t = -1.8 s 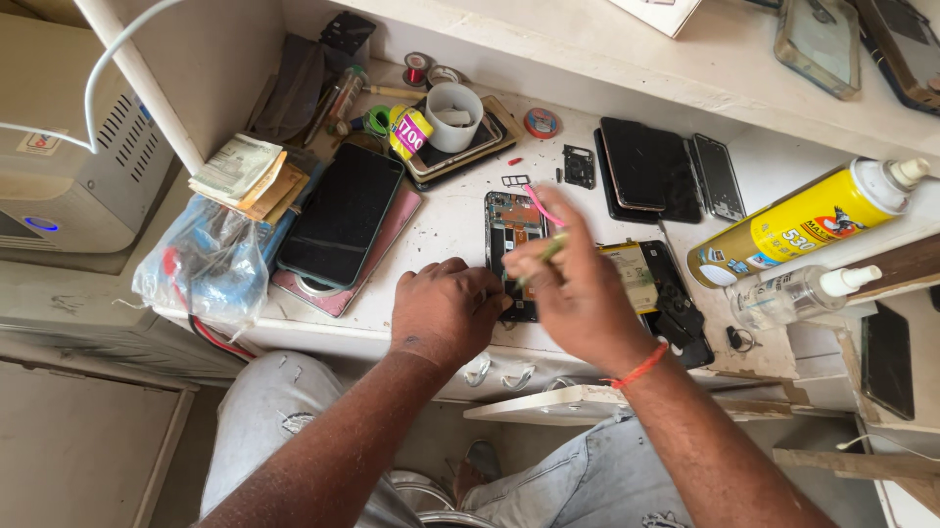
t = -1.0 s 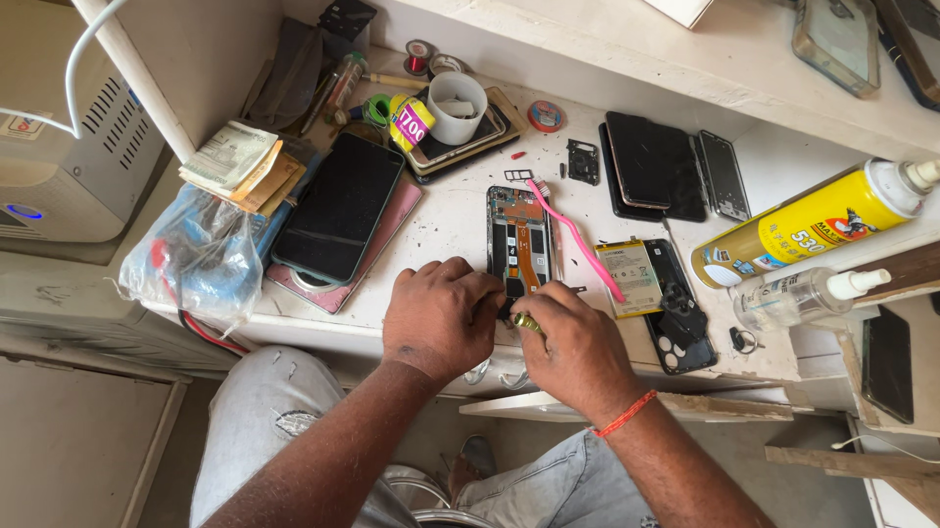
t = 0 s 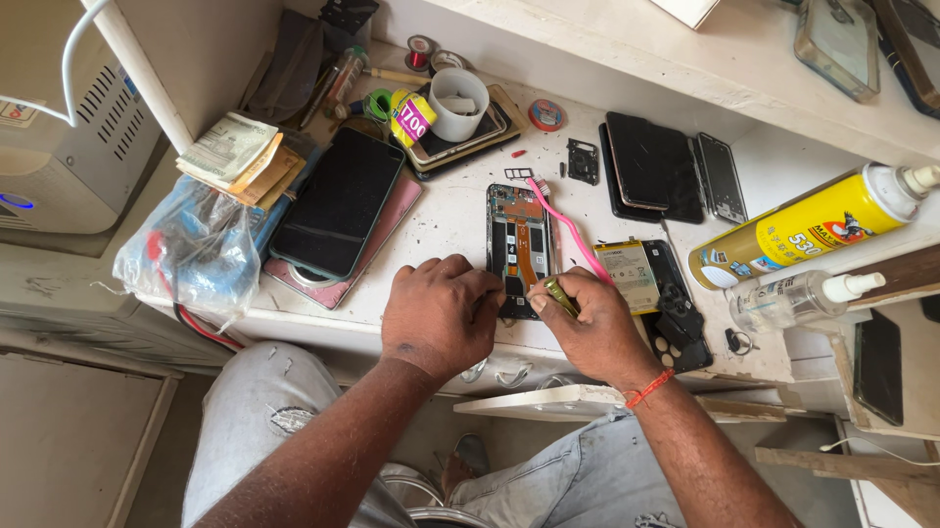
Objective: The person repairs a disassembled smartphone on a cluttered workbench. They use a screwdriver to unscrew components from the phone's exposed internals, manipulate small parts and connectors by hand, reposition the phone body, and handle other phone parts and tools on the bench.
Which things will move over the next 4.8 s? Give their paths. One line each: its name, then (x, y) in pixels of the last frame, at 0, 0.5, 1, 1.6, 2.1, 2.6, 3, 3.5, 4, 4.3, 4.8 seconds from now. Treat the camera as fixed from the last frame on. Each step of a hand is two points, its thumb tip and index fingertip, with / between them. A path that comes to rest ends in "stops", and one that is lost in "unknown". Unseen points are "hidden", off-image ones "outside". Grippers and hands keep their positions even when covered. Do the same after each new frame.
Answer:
green precision screwdriver: (560, 296) (559, 301) (620, 267) (600, 308) (596, 306) (592, 306) (593, 302) stops
left hand: (494, 302)/(495, 295) (495, 302)/(494, 294) (502, 296)/(498, 285) (513, 298)/(507, 290) stops
right hand: (536, 301)/(533, 297) (535, 305)/(534, 297) (654, 260)/(625, 263) (588, 310)/(615, 286) (585, 309)/(612, 287) (581, 306)/(605, 290) (581, 303)/(606, 286) stops

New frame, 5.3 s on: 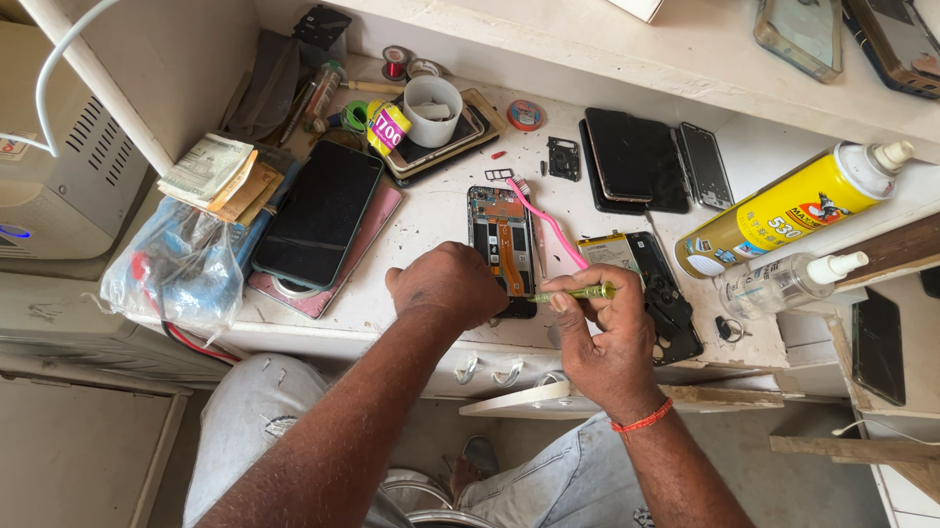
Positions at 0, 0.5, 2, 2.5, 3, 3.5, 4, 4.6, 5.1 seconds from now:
green precision screwdriver: (571, 293) (566, 287) (532, 273) (534, 267) (503, 214) (422, 220) (550, 275) (540, 301) (536, 305)
left hand: (490, 299)/(482, 288) (490, 301)/(481, 291) (467, 326)/(487, 308) (465, 343)/(486, 298) (465, 345)/(482, 297) (460, 336)/(461, 306) (461, 323)/(467, 290) stops
right hand: (558, 297)/(580, 276) (544, 294)/(565, 260) (509, 282)/(528, 247) (514, 280)/(519, 237) (488, 225)/(481, 205) (409, 227)/(417, 221) (523, 279)/(523, 282) (519, 308)/(516, 302) (517, 310)/(514, 301)

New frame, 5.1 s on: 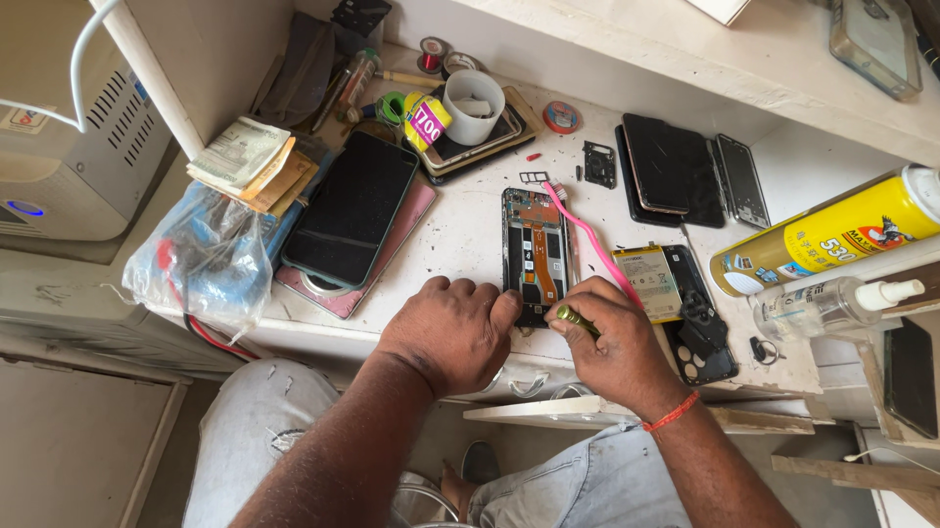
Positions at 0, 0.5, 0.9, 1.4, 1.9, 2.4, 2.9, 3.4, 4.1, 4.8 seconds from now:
green precision screwdriver: (577, 320) (578, 318) (583, 314) (571, 318) (574, 311) (579, 305) (628, 289) (647, 272) (605, 271) (609, 272)
left hand: (497, 333)/(502, 306) (497, 334)/(503, 304) (497, 333)/(505, 301) (498, 333)/(505, 301) (498, 333)/(507, 300) (500, 334)/(505, 302) (500, 336)/(514, 300) (505, 337)/(524, 303) stops
right hand: (557, 324)/(554, 314) (556, 325)/(552, 313) (556, 323)/(553, 314) (556, 326)/(556, 312) (554, 324)/(552, 313) (553, 323)/(553, 309) (611, 269)/(593, 267) (612, 288)/(662, 239) (576, 290)/(644, 230) (573, 295)/(643, 236)

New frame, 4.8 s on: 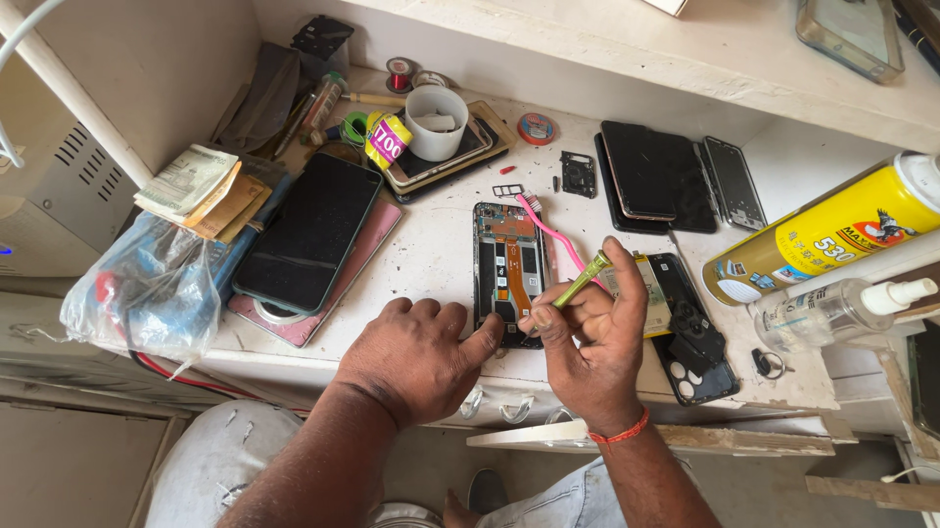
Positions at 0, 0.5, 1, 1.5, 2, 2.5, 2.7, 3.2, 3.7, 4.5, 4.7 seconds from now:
green precision screwdriver: (576, 285) (575, 304) (556, 310) (560, 300) (547, 306) (524, 227) (422, 231) (400, 252) (579, 305) stops
right hand: (539, 311)/(610, 244) (538, 322)/(601, 267) (535, 323)/(536, 266) (537, 312)/(534, 264) (536, 324)/(529, 271) (508, 248)/(500, 196) (426, 248)/(421, 236) (421, 242)/(407, 239) (559, 321)/(559, 322) (548, 325)/(547, 319) (551, 329)/(550, 324)

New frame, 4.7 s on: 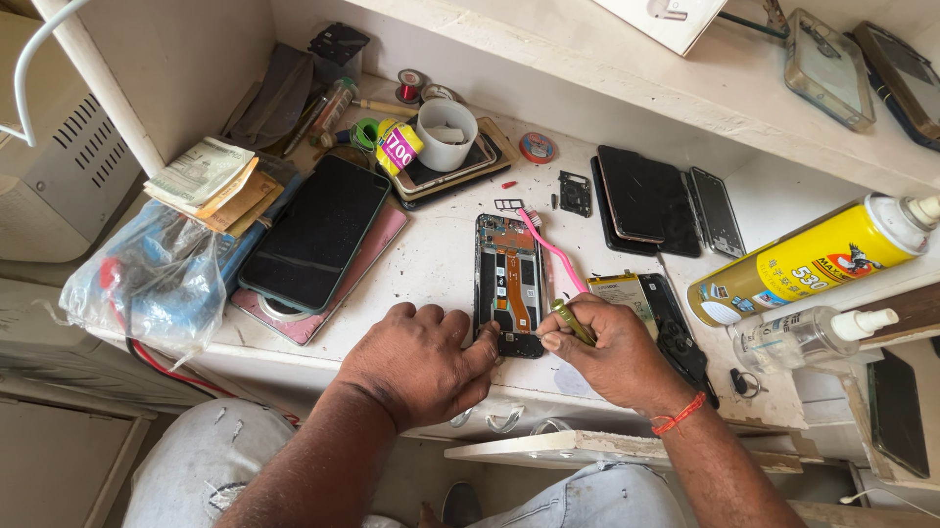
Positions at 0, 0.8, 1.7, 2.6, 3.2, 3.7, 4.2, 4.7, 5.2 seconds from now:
green precision screwdriver: (571, 321) (625, 311) (617, 341) (605, 338) (580, 310) stops
right hand: (546, 343)/(545, 338) (644, 305)/(639, 296) (609, 341)/(664, 310) (595, 337)/(641, 302) (556, 305)/(575, 286) (550, 310)/(561, 267) (547, 318)/(562, 256) (553, 322)/(574, 271) (557, 319)/(576, 268)

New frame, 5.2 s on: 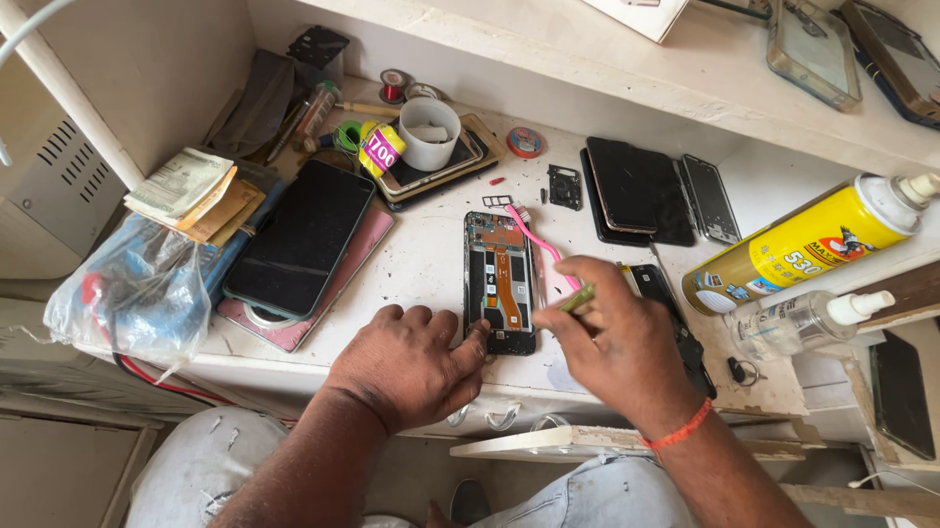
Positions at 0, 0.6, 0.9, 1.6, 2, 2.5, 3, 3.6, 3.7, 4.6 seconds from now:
green precision screwdriver: (568, 304) (617, 292) (580, 324) (533, 289) (553, 284) (602, 295) (583, 315) (570, 313) (556, 316) (562, 299)
left hand: (474, 379)/(477, 333) (472, 377)/(477, 331) (473, 377)/(477, 330) (464, 368)/(475, 323) stops
right hand: (544, 315)/(562, 263) (601, 293)/(636, 241) (539, 343)/(542, 342) (536, 336)/(550, 311) (532, 332)/(550, 316) (641, 266)/(621, 264) (589, 299)/(597, 285) (557, 324)/(569, 269) (555, 332)/(560, 265) (540, 308)/(552, 255)

